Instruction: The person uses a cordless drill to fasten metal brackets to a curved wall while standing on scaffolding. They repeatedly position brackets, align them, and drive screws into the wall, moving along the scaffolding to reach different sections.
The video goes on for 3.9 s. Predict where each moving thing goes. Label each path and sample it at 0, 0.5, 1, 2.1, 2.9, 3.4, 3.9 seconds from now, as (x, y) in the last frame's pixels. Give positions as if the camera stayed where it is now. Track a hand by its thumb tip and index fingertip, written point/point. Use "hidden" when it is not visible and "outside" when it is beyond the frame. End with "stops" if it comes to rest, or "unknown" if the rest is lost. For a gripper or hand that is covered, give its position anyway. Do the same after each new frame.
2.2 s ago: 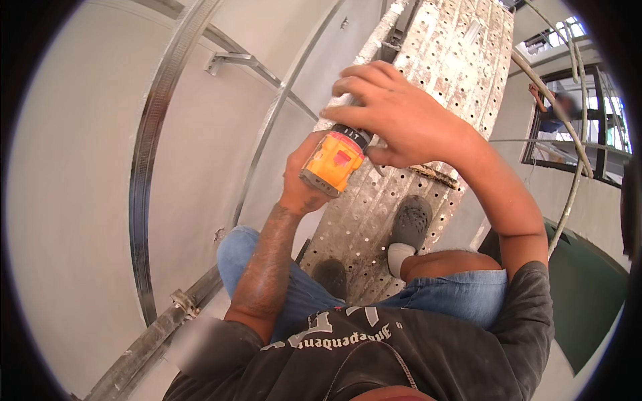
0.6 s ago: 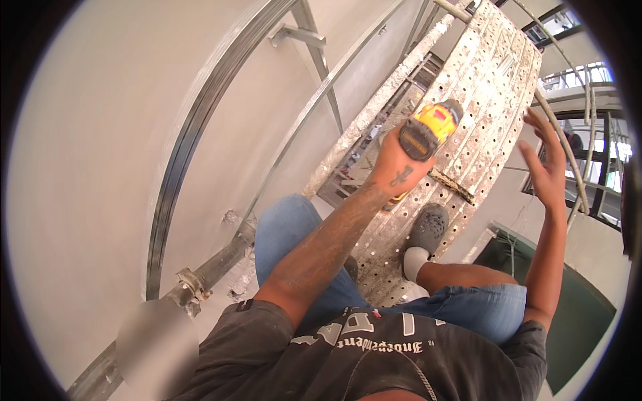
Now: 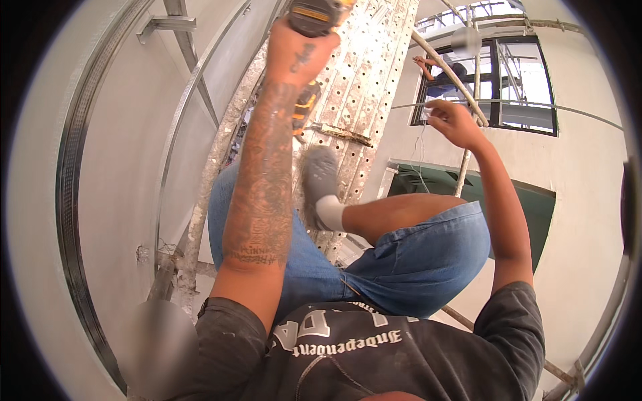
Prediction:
yellow and black cordless drill: (315, 22) (252, 90) (253, 127) (259, 120) (160, 110) (161, 95) (163, 88)
left hand: (332, 42)/(325, 33) (270, 106)/(261, 86) (263, 143)/(252, 122) (282, 132)/(267, 117) (175, 101)/(165, 92) (177, 82)/(172, 79) (179, 77)/(173, 73)
right hand: (430, 120)/(428, 109) (357, 78)/(356, 76) (353, 73)/(353, 75) (297, 60)/(289, 64) outside (196, 21)/outside (197, 16)/outside

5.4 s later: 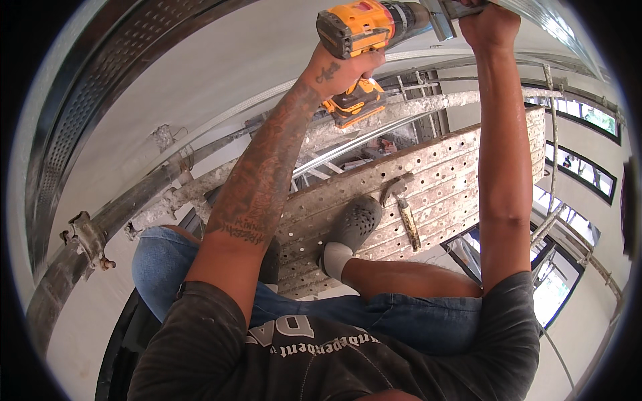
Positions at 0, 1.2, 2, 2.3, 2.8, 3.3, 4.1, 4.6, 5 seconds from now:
left hand: (385, 60)/(383, 53) (383, 57)/(385, 42) (379, 62)/(379, 52) (382, 61)/(382, 49) (380, 59)/(383, 45) (380, 55)/(383, 40) (382, 59)/(386, 40) (388, 63)/(390, 45) (369, 62)/(370, 39)

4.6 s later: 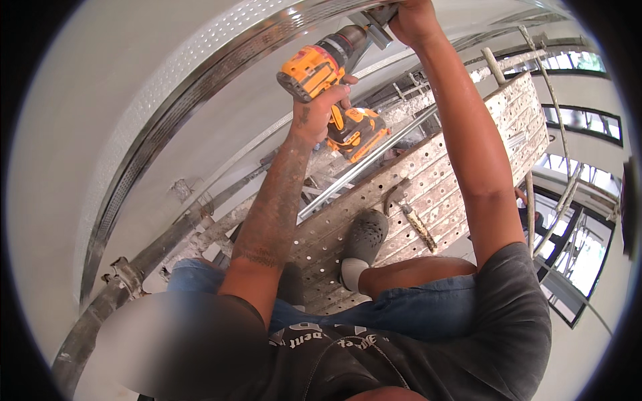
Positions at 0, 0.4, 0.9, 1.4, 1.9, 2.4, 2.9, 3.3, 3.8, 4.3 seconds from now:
yellow and black cordless drill: (321, 80) (310, 85) (385, 150) (480, 220) (465, 202) (447, 191) (452, 195) stops
left hand: (343, 87)/(341, 69) (326, 92)/(324, 70) (377, 179)/(384, 151) (319, 96)/(301, 70) (314, 93)/(306, 67) (313, 91)/(305, 67) (314, 91)/(307, 67) (317, 92)/(307, 69) (374, 216)/(383, 189) (356, 195)/(361, 172)
right hand: outside outside (409, 184)/(393, 160) (464, 226)/(467, 211) (455, 215)/(473, 199) (443, 202)/(454, 180) (433, 231)/(448, 218) (405, 248)/(420, 231) (386, 260)/(401, 244) (394, 248)/(404, 237)

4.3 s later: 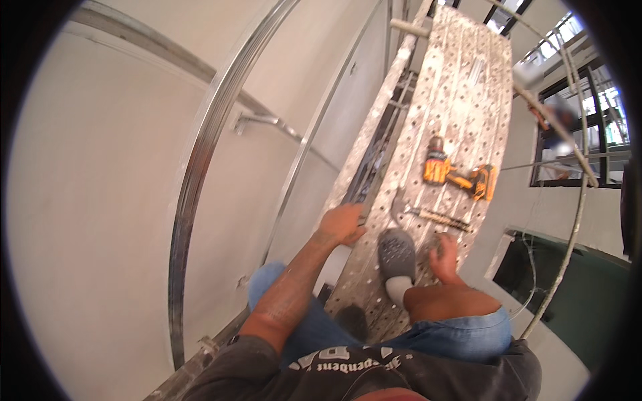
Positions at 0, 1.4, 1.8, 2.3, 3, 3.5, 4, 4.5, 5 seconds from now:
short silver metal channel piece: (475, 70) (475, 70) (475, 70) (475, 70) (479, 71) (436, 102) (381, 188) (343, 205) (336, 209)
left hand: (365, 227)/(360, 206) (410, 157)/(414, 133) (363, 200)/(355, 181) (409, 194)/(379, 169) (418, 204)/(383, 174) (414, 192)/(381, 167) (371, 188)/(374, 186) (339, 201)/(338, 193) (331, 205)/(328, 197)
right hand: (433, 249)/(437, 234) (334, 235)/(323, 221) (456, 135)/(455, 132) (474, 98)/(476, 99) (480, 86)/(483, 88) (451, 128)/(452, 129) (397, 212)/(400, 209) (410, 228)/(411, 223) (459, 178)/(460, 169)

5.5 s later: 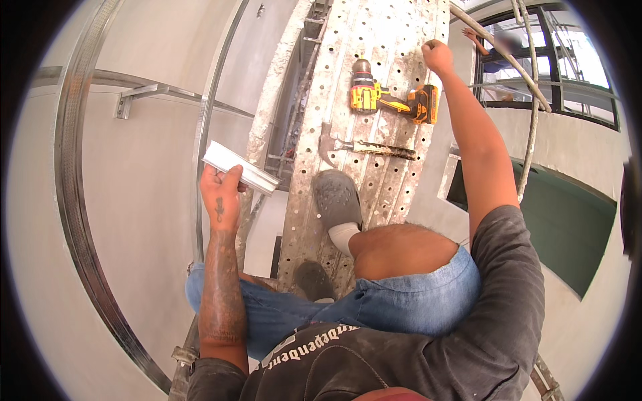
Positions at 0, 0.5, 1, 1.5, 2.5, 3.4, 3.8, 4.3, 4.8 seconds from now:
short silver metal channel piece: (241, 167) (254, 154) (250, 152) (244, 162) (251, 196) (257, 188) (257, 183) (310, 110) (341, 111)
left hand: (238, 165)/(233, 158) (246, 157)/(242, 152) (246, 158)/(243, 153) (246, 163)/(241, 154) (250, 190)/(245, 177) (261, 183)/(256, 169) (258, 179)/(256, 171) (304, 106)/(303, 104) (336, 105)/(334, 103)
right hand: (423, 46)/(425, 45) (426, 40)/(425, 29) (418, 34)/(420, 35) (363, 49)/(364, 52) (359, 44)/(362, 51) (356, 47)/(361, 55) (362, 49)/(370, 53) (385, 107)/(378, 78) (368, 139)/(372, 131)

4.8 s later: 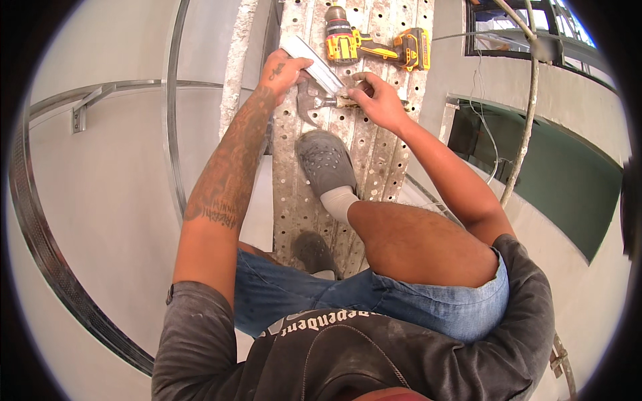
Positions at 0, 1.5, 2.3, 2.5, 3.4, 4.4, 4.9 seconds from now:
yellow and black cordless drill: (361, 46) (354, 49) (434, 72) (451, 101) (446, 115) (439, 107) (445, 103)
short silver metal channel piece: (314, 65) (293, 61) (324, 54) (366, 65) (381, 66) (374, 79) (383, 81)
left hand: (309, 61)/(308, 59) (284, 57)/(279, 55) (311, 54)/(304, 48) (351, 60)/(345, 53) (365, 73)/(368, 60) (360, 81)/(365, 68) (373, 86)/(377, 72)
right hand: (352, 93)/(355, 83) (365, 60)/(355, 31) (422, 87)/(427, 65) (438, 117)/(443, 97) (437, 134)/(433, 113) (425, 117)/(424, 118) (435, 116)/(433, 113)

